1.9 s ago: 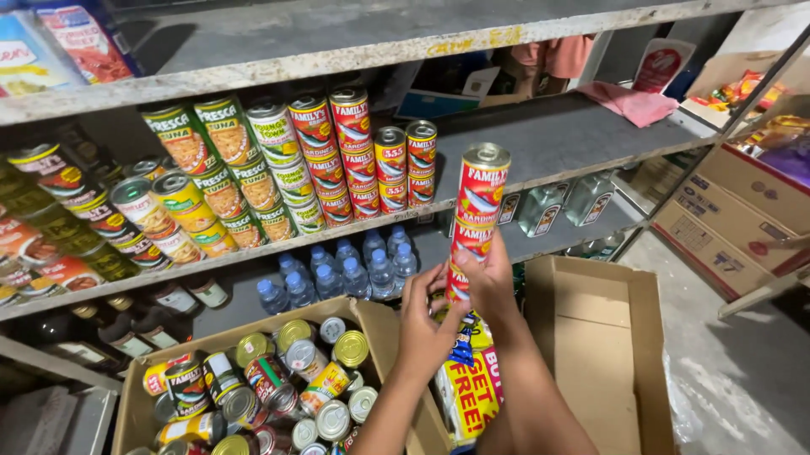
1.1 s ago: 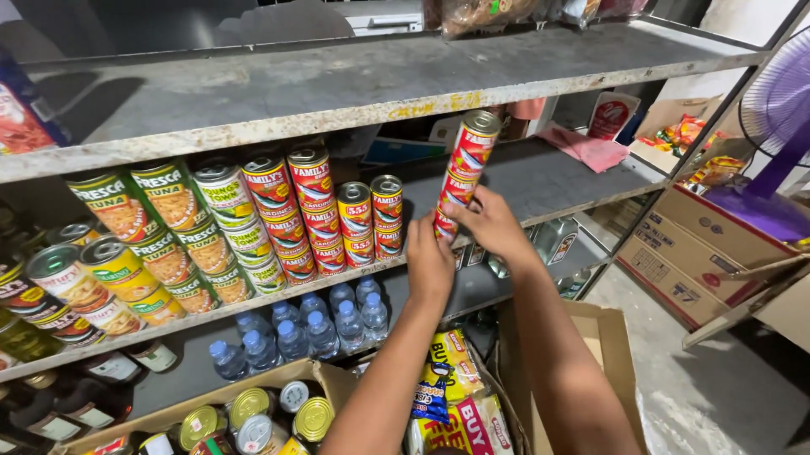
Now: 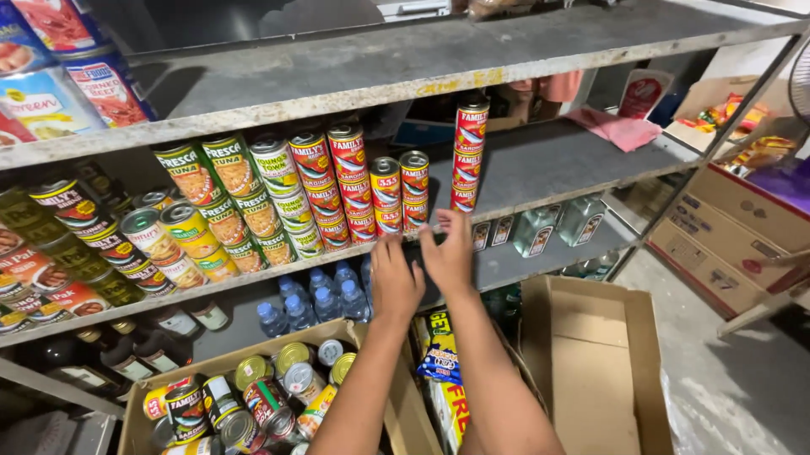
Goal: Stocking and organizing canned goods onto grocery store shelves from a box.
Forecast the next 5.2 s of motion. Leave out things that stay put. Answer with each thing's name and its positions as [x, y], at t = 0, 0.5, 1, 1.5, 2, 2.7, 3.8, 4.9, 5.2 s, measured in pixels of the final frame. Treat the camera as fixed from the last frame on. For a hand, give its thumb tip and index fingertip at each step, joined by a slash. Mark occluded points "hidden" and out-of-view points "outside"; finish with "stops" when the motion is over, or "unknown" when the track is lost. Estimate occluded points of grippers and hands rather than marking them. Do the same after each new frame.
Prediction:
stack of two 555 sardine cans: [387, 198] [387, 198] [388, 194] [387, 190] [385, 186] stops
stack of two red and yellow sardine cans: [415, 193] [415, 193] [416, 186] [415, 182] [412, 181] [414, 175] stops
left hand: [415, 264]/[397, 234] [410, 271]/[393, 231] [418, 273]/[395, 230] [423, 261]/[392, 224] [423, 256]/[393, 221] [409, 248]/[390, 222] stops
right hand: [424, 226]/[440, 211] [409, 224]/[433, 197] [408, 219]/[427, 201] [406, 215]/[426, 196] stops

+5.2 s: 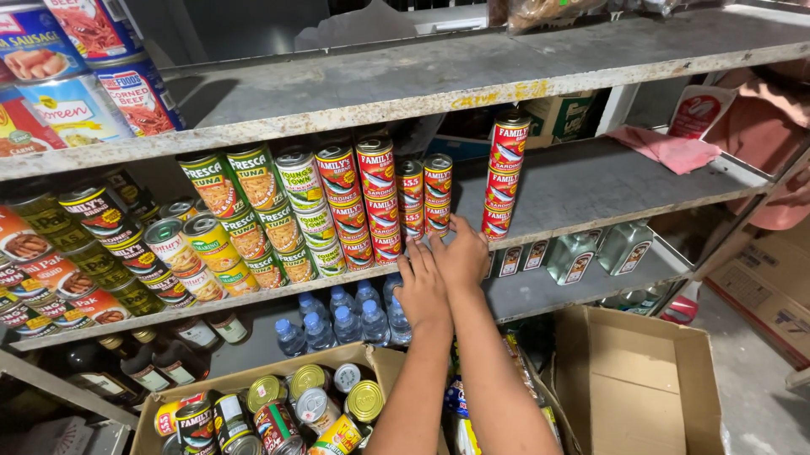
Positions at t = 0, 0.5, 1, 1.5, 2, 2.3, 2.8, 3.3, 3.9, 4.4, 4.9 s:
stack of three red Family's sardine cans: [504, 176] [504, 176] [502, 170] [471, 179] [445, 189] [436, 192] [426, 191] [424, 192] [427, 191] [418, 209] [418, 209]
left hand: [430, 269]/[417, 242] [484, 265]/[458, 229] [496, 222]/[481, 199] [464, 232]/[451, 210] [452, 249]/[429, 221] [446, 252]/[419, 224] [440, 264]/[418, 231] [440, 268]/[419, 237] [450, 278]/[423, 245] [299, 404]/[305, 379] outside/[238, 417]
right hand: [431, 235]/[447, 217] [529, 211]/[541, 199] [507, 207]/[506, 192] [477, 217]/[476, 203] [455, 225]/[453, 211] [445, 229]/[445, 215] [438, 229]/[438, 216] [433, 230]/[434, 218] [432, 230]/[437, 214] [361, 301]/[362, 301] [310, 426]/[306, 382]

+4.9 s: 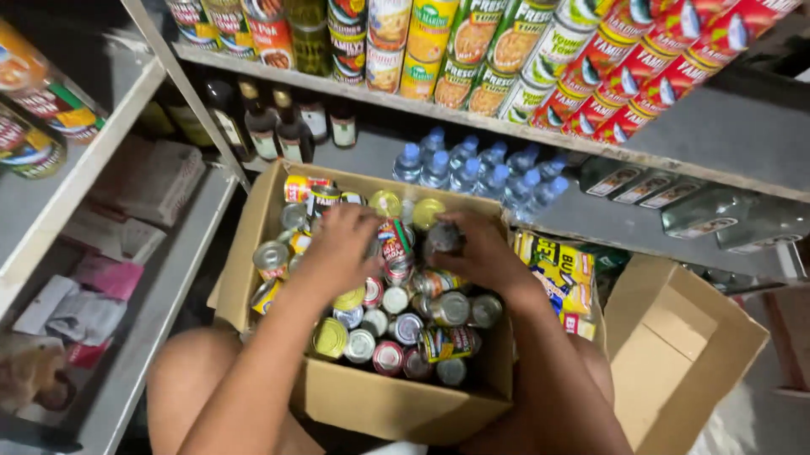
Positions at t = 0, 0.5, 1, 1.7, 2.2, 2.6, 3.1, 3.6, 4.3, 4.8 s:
white Uni-Pak can: [442, 241] [439, 234] [389, 255] [344, 261] [314, 250] [384, 255] [346, 224] [273, 239] [269, 278] [338, 277]
short gold-lidded Reno can: [348, 297] [348, 297] [348, 297] [348, 297] [348, 297] [348, 297] [348, 297] [348, 297] [339, 299] [388, 310]
left hand: [378, 263]/[375, 221] [413, 263]/[409, 224] [403, 269]/[401, 234] [316, 220]/[364, 244] [297, 219]/[326, 227] [373, 223]/[395, 233] [329, 189]/[354, 198] [247, 211]/[284, 212] [293, 277]/[260, 240] [348, 296]/[335, 253]
right hand: [432, 261]/[440, 221] [432, 247]/[442, 210] [432, 232]/[425, 217] [439, 211]/[419, 216] [435, 197]/[418, 205] [460, 220]/[459, 211] [431, 245]/[432, 205] [398, 236]/[404, 209] [343, 321]/[330, 298] [391, 325]/[390, 291]

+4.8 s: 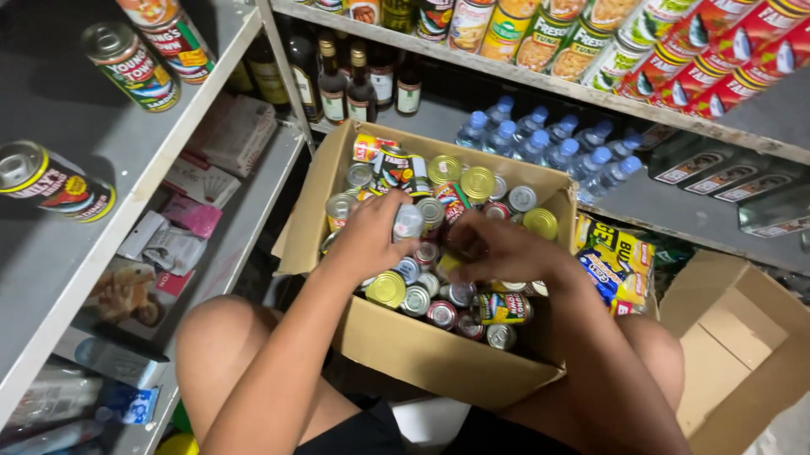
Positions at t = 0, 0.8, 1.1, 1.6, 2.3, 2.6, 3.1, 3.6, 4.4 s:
short gold-lidded Reno can: [451, 265] [458, 182] [520, 153] outside outside outside outside outside outside
short gold-lidded Reno can: [385, 291] [385, 291] [385, 291] [385, 291] [385, 291] [385, 291] [385, 291] [385, 291] [395, 277]
left hand: [414, 246]/[406, 203] [476, 215]/[456, 160] [533, 181]/[494, 138] outside outside outside outside [448, 155]/[475, 119] [378, 265]/[385, 253]
right hand: [457, 277]/[456, 246] [482, 198]/[469, 169] [538, 180]/[542, 135] outside outside outside outside [520, 143]/[543, 88] [411, 294]/[404, 270]

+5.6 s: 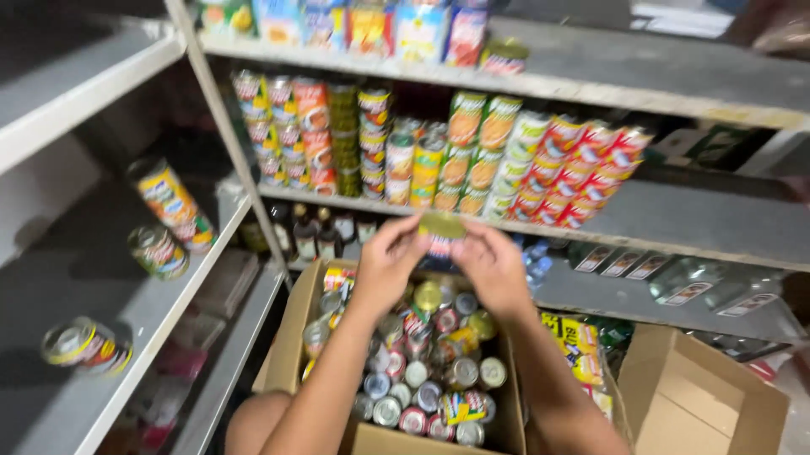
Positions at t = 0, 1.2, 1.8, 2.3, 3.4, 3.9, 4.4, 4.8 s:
short gold-lidded Reno can: [442, 236] [524, 27] [518, 31] [519, 25] hidden hidden hidden hidden
left hand: [424, 240]/[422, 216] [496, 70]/[491, 42] [504, 81]/[502, 53] [500, 86]/[501, 50] [380, 349]/[381, 343] [431, 337]/[436, 318] [439, 326]/[454, 308] [450, 316]/[451, 298]
right hand: [460, 251]/[462, 223] [528, 51]/[536, 23] [523, 49]/[527, 19] [521, 48]/[530, 11] [437, 319]/[430, 312] [495, 313]/[487, 303] [483, 335]/[469, 314] [477, 332]/[473, 293]

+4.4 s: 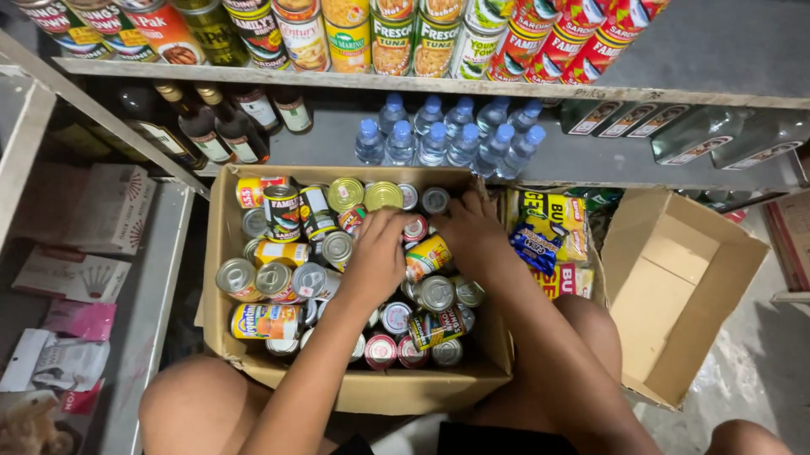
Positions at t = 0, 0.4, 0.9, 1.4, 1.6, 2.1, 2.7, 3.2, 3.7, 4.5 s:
short gold-lidded Reno can: [445, 231] [432, 231] [387, 214] [384, 224] [385, 214] [435, 83] outside outside outside outside
left hand: [396, 243]/[412, 219] [407, 231]/[407, 205] [356, 213]/[372, 217] [365, 225]/[365, 210] [364, 223]/[366, 205] [403, 102]/[388, 62] outside outside outside outside
right hand: [451, 241]/[433, 218] [443, 250]/[436, 198] [415, 223]/[401, 210] [403, 226]/[399, 202] [409, 221]/[401, 197] [445, 117]/[446, 53] outside outside outside outside

